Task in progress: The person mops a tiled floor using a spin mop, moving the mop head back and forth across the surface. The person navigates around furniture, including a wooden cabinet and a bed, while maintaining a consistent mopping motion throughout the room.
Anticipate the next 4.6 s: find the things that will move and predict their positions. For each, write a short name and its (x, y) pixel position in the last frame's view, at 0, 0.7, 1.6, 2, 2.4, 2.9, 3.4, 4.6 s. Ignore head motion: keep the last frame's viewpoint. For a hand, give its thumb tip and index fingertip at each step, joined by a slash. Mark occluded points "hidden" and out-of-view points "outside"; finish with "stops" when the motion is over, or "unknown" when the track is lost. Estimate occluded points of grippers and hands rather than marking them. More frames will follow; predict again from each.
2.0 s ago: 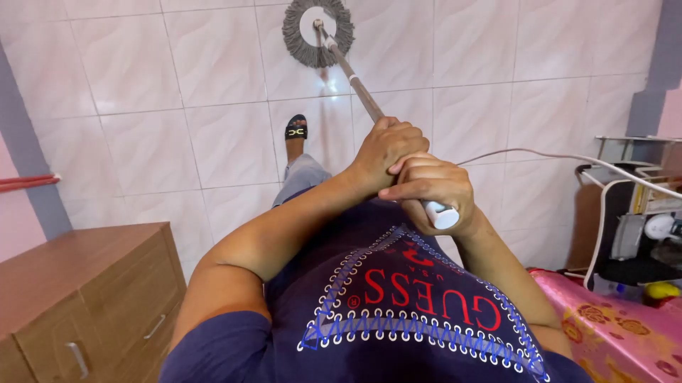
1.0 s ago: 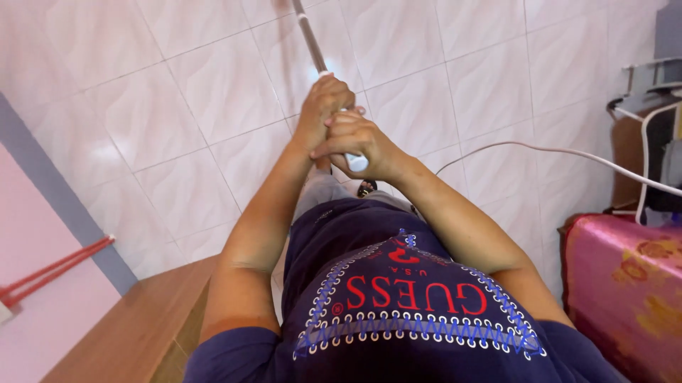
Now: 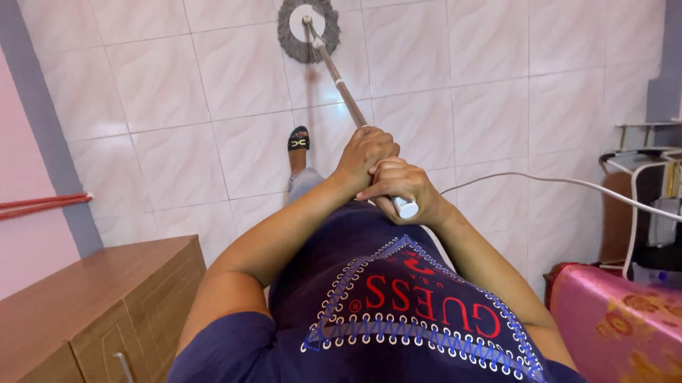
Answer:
spin mop with grey round head: (350, 101) outside (289, 143) (263, 81) outside outside (161, 110) outside
left hand: (399, 158)/(387, 162) outside/(297, 5) (354, 199)/(336, 199) (337, 137)/(323, 139) (271, 39)/(256, 39) (250, 49)/(236, 53) (254, 177)/(239, 174) (175, 8)/outside
right hand: (366, 195)/(360, 199) outside (298, 266)/(292, 243) (268, 176)/(268, 172) (174, 23)/(175, 22) (157, 49)/(152, 43) (133, 251)/(131, 213) outside

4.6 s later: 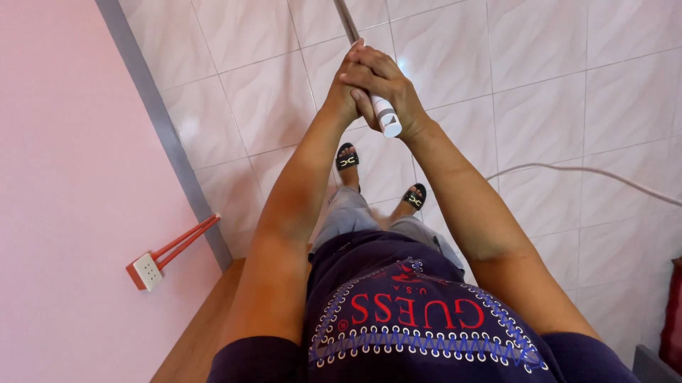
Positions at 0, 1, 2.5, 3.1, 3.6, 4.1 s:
spin mop with grey round head: (345, 17) (376, 237) (226, 171) (247, 268) (165, 185) (127, 150)
left hand: (388, 80)/(376, 55) (429, 257)/(410, 228) (297, 210)/(278, 173) (315, 274)/(300, 241) (230, 205)/(221, 174) (182, 177)/(186, 153)
right hand: (351, 88)/(342, 77) (397, 338)/(384, 321) (216, 266)/(206, 250) (241, 372)/(229, 356) (162, 263)/(152, 245) (127, 228)/(119, 208)

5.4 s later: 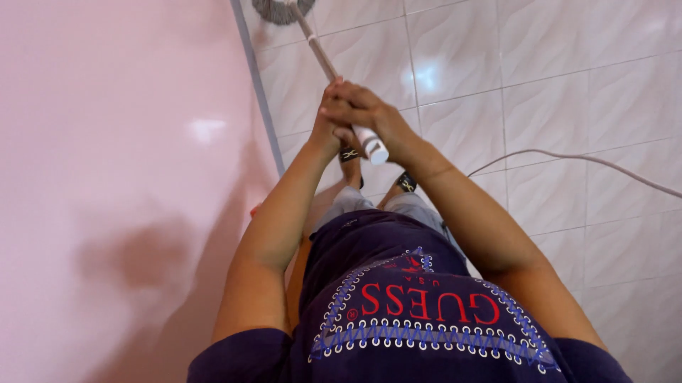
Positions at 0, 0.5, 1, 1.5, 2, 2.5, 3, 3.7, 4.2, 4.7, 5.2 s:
spin mop with grey round head: (323, 59) (318, 126) (333, 214) (286, 149) (344, 215) (349, 187) (357, 183) (368, 174) (383, 188) (395, 184) (465, 104)
left hand: (371, 110)/(366, 81) (373, 174)/(369, 147) (383, 254)/(380, 228) (339, 189)/(338, 165) (391, 263)/(392, 240) (395, 231)/(398, 211) (402, 232)/(406, 212) (408, 222)/(411, 206) (429, 243)/(435, 228) (420, 223)/(425, 202) (460, 157)/(464, 127)
right hand: (332, 130)/(322, 110) (331, 206)/(319, 188) (346, 303)/(330, 293) (295, 225)/(279, 215) (360, 311)/(345, 294) (370, 261)/(356, 247) (382, 258)/(369, 239) (383, 255)/(367, 236) (397, 259)/(387, 247) (400, 268)/(389, 252) (455, 182)/(444, 172)

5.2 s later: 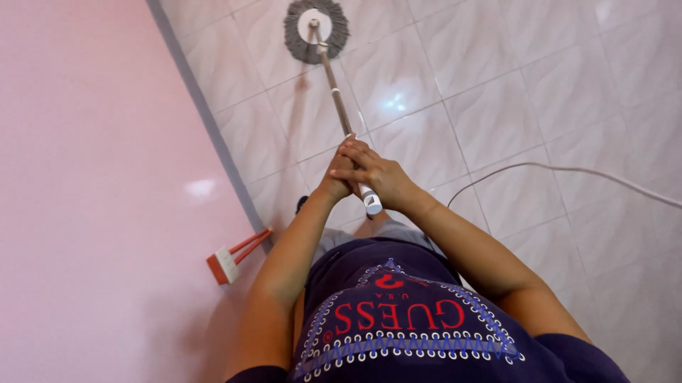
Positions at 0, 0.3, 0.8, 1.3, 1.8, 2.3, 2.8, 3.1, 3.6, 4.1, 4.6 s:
spin mop with grey round head: (342, 113) (393, 139) (401, 136) (426, 86) (534, 143) (510, 76) (546, 45) (649, 85) outside outside outside
left hand: (360, 160)/(357, 133) (416, 184)/(411, 162) (438, 183)/(435, 160) (467, 139)/(463, 119) (544, 196)/(542, 167) (517, 142)/(524, 103) (574, 116)/(573, 82) outside/(680, 107) outside (635, 55)/(615, 28) outside
right hand: (346, 182)/(332, 174) (412, 216)/(396, 205) (433, 209)/(417, 197) (457, 151)/(444, 140) (609, 216)/(585, 211) (558, 141)/(545, 133) (609, 102)/(596, 92) outside outside (662, 62)/(655, 40) outside

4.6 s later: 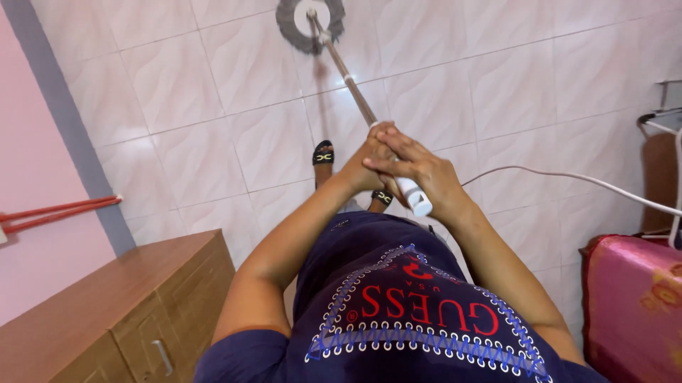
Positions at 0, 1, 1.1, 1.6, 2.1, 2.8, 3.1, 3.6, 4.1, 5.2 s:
spin mop with grey round head: (362, 102) (388, 8) outside (440, 30) (563, 135) (577, 14) outside (583, 2) (681, 99) outside
left hand: (401, 181)/(409, 145) (410, 102)/(412, 56) (408, 86)/(411, 41) (468, 118)/(475, 81) (582, 201)/(575, 149) (607, 90)/(608, 58) (544, 36)/outside (596, 103)/(608, 57) (667, 195)/outside outside
right hand: (384, 179)/(370, 166) (407, 80)/(390, 68) (403, 59)/(386, 51) (472, 101)/(460, 91) (598, 219)/(583, 195) (617, 80)/(598, 71) (565, 17)/(554, 4) (640, 67)/(631, 50) outside outside

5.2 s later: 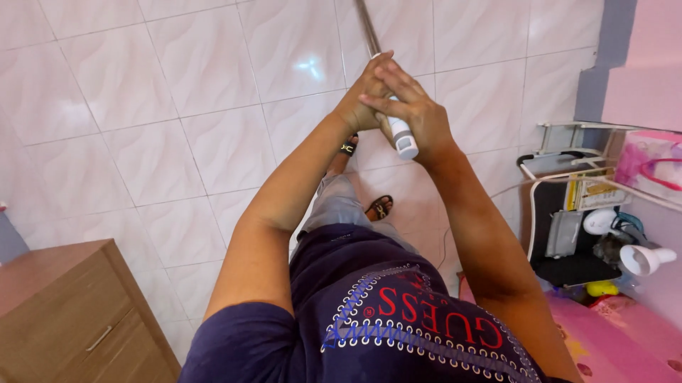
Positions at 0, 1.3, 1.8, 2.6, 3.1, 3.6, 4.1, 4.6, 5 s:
spin mop with grey round head: (368, 27) (475, 125) (501, 21) (621, 234) (651, 157) outside outside outside (646, 245)
left hand: (408, 106)/(407, 90) (475, 197)/(490, 161) (528, 83)/(528, 68) (613, 307)/(625, 284) (625, 232)/(641, 204) (680, 134)/(675, 116) outside (665, 186)/outside (590, 302)/(602, 288)
right hand: (378, 112)/(360, 100) (495, 217)/(482, 205) (516, 82)/(505, 66) (634, 323)/(632, 307) (640, 236)/(637, 220) outside outside outside (621, 310)/(636, 297)

